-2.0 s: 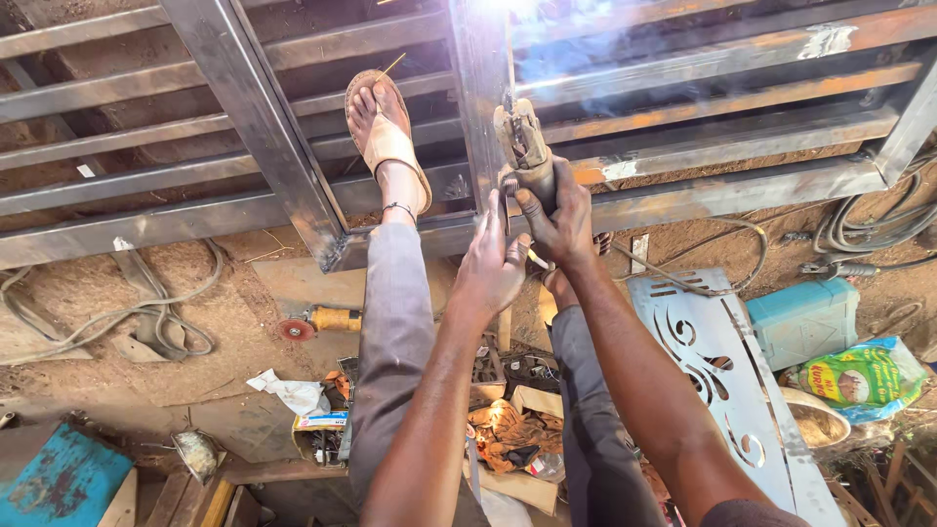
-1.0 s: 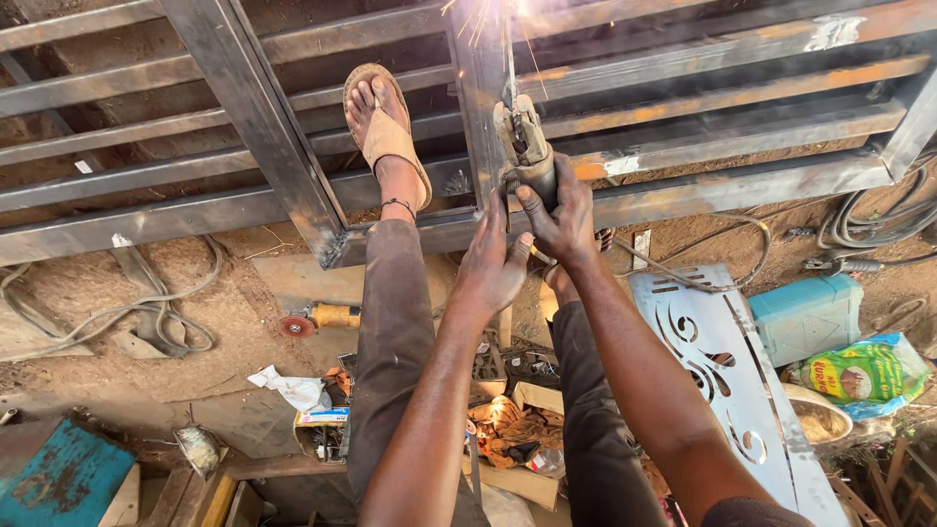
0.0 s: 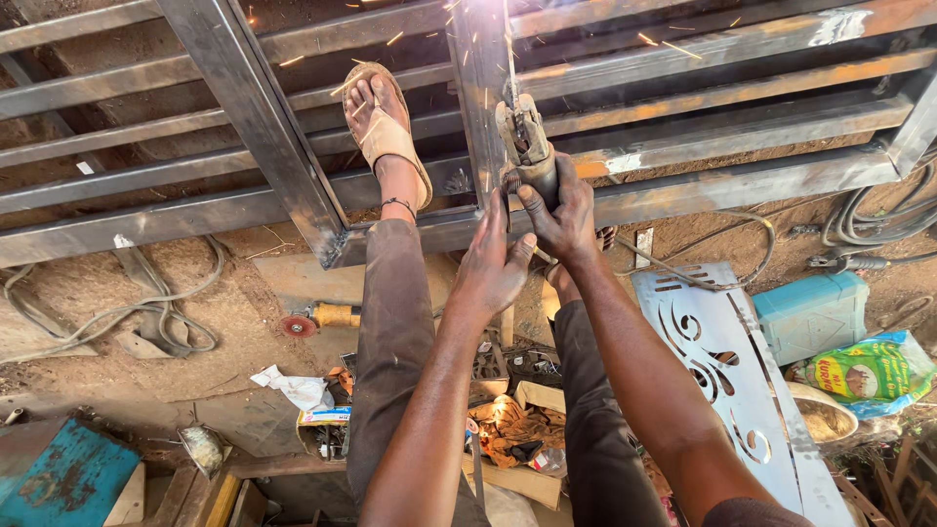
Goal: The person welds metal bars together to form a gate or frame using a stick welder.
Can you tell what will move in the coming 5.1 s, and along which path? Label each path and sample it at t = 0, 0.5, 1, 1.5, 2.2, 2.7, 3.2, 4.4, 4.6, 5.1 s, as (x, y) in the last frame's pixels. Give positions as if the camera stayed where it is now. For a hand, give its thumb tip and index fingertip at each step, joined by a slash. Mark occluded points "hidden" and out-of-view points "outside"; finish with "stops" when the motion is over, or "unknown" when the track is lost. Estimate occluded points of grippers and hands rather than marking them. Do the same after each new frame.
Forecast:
welding electrode holder with rod: (529, 142) (529, 142) (533, 148) (527, 147) (558, 158) (590, 178) (617, 218) (835, 286) (814, 268) (835, 245)
left hand: (533, 236)/(490, 186) (532, 238)/(490, 188) (533, 238)/(490, 190) (534, 241)/(491, 195) (535, 241)/(503, 186) (536, 265)/(527, 200) (547, 277)/(551, 229) (769, 364)/(740, 294) (757, 344)/(729, 284) (775, 307)/(766, 244)
right hand: (515, 187)/(540, 148) (514, 186)/(537, 150) (520, 196)/(541, 156) (515, 190)/(541, 148) (539, 203)/(554, 172) (535, 220)/(578, 180) (556, 251)/(606, 216) (792, 315)/(832, 281) (776, 303)/(808, 271) (771, 265)/(829, 244)

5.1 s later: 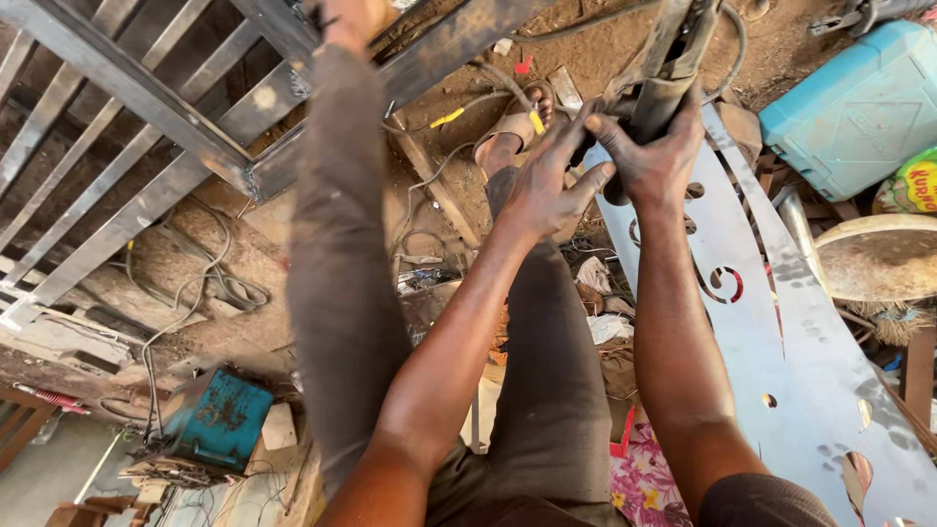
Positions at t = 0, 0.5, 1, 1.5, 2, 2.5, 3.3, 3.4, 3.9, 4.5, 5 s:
welding electrode holder with rod: (666, 70) outside outside outside outside outside outside outside outside outside outside
left hand: (610, 172)/(587, 100) (611, 110)/(593, 28) outside outside outside outside outside outside outside outside outside
right hand: (588, 124)/(670, 71) (589, 29)/outside outside outside outside outside outside outside outside outside outside

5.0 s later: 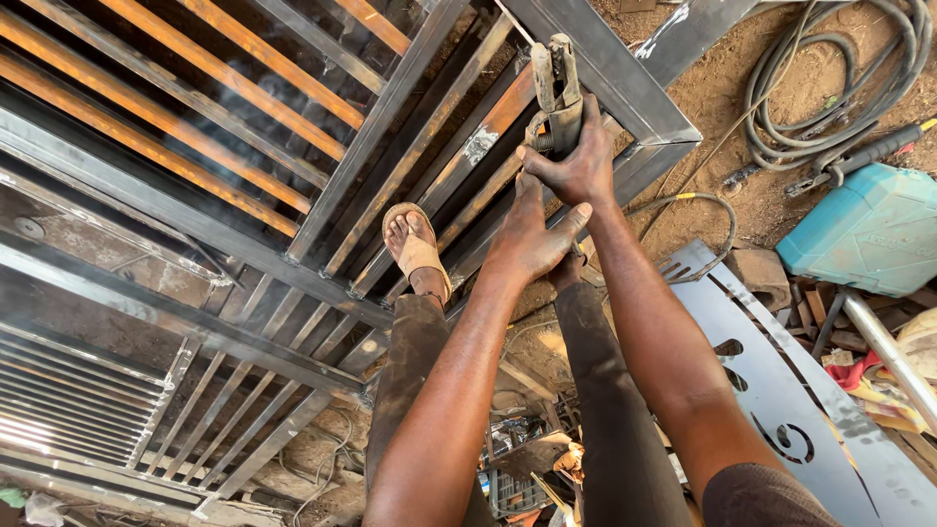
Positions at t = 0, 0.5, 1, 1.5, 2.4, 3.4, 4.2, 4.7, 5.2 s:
welding electrode holder with rod: (558, 92) (559, 91) (558, 91) (561, 85) (551, 73) (552, 75) (545, 76) stops
left hand: (590, 211)/(520, 172) (590, 210)/(523, 174) (590, 211)/(519, 174) (539, 179)/(515, 144) (532, 158)/(519, 142) (531, 163)/(518, 147) (528, 158)/(512, 140) (524, 155)/(509, 135) (520, 156)/(509, 134)
right hand: (526, 152)/(563, 99) (523, 151)/(566, 99) (522, 152)/(566, 96) (527, 147)/(564, 95) (521, 132)/(557, 89) (517, 137)/(550, 87) stops

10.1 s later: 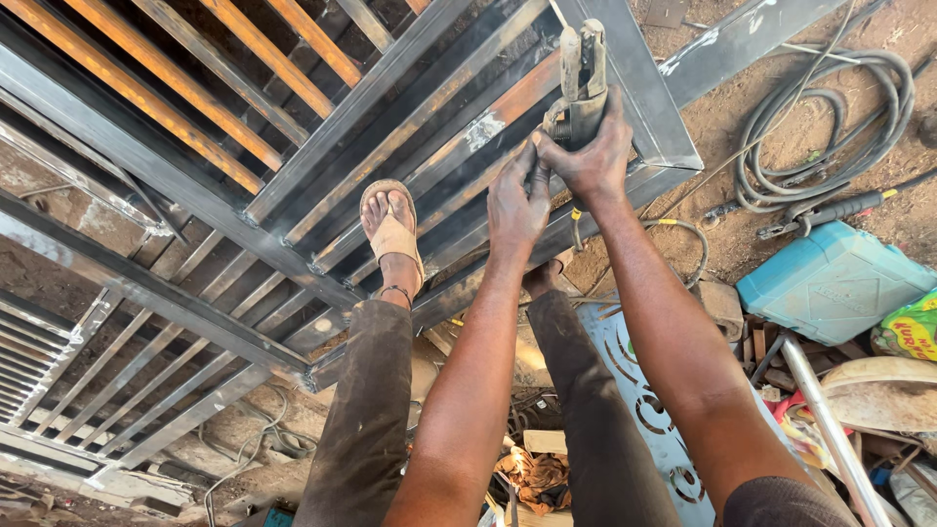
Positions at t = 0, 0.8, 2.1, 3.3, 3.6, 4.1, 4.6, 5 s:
welding electrode holder with rod: (584, 81) (508, 118) (577, 80) (571, 129) (547, 155) (537, 150) stops
left hand: (548, 158)/(534, 137) (531, 183)/(525, 165) (556, 171)/(533, 135) (552, 200)/(540, 172) (550, 222)/(544, 190) (548, 200)/(535, 184) stops
right hand: (538, 133)/(581, 97) (509, 158)/(543, 104) (534, 134)/(579, 95) (537, 175)/(587, 128) (530, 195)/(568, 147) (527, 189)/(561, 147) stops

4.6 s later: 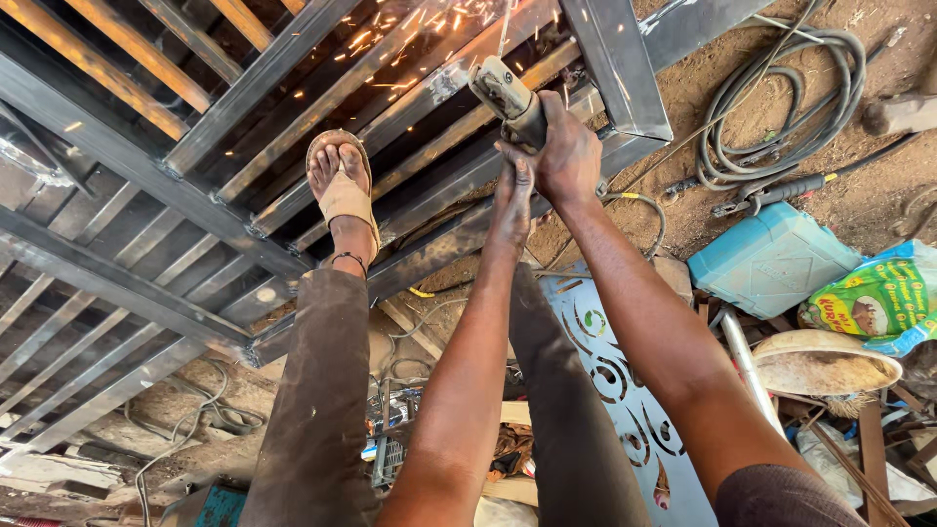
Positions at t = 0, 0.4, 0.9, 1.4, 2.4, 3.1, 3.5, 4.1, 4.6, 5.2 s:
welding electrode holder with rod: (508, 101) (511, 97) (513, 98) (515, 98) (518, 94) (520, 103) (522, 100) (524, 96) (520, 97) (527, 85)
left hand: (520, 158)/(508, 138) (522, 157)/(513, 144) (527, 159)/(520, 137) (530, 160)/(521, 146) (533, 159)/(523, 149) (536, 162)/(523, 149) (537, 164)/(521, 142) (538, 159)/(520, 141) (538, 164)/(516, 146) (541, 149)/(526, 125)
right hand: (496, 144)/(539, 98) (495, 143)/(540, 97) (499, 144)/(541, 100) (498, 143)/(543, 99) (503, 139)/(543, 92) (506, 139)/(548, 91) (510, 144)/(552, 93) (508, 139)/(552, 88) (509, 139)/(550, 88) (513, 128)/(552, 81)

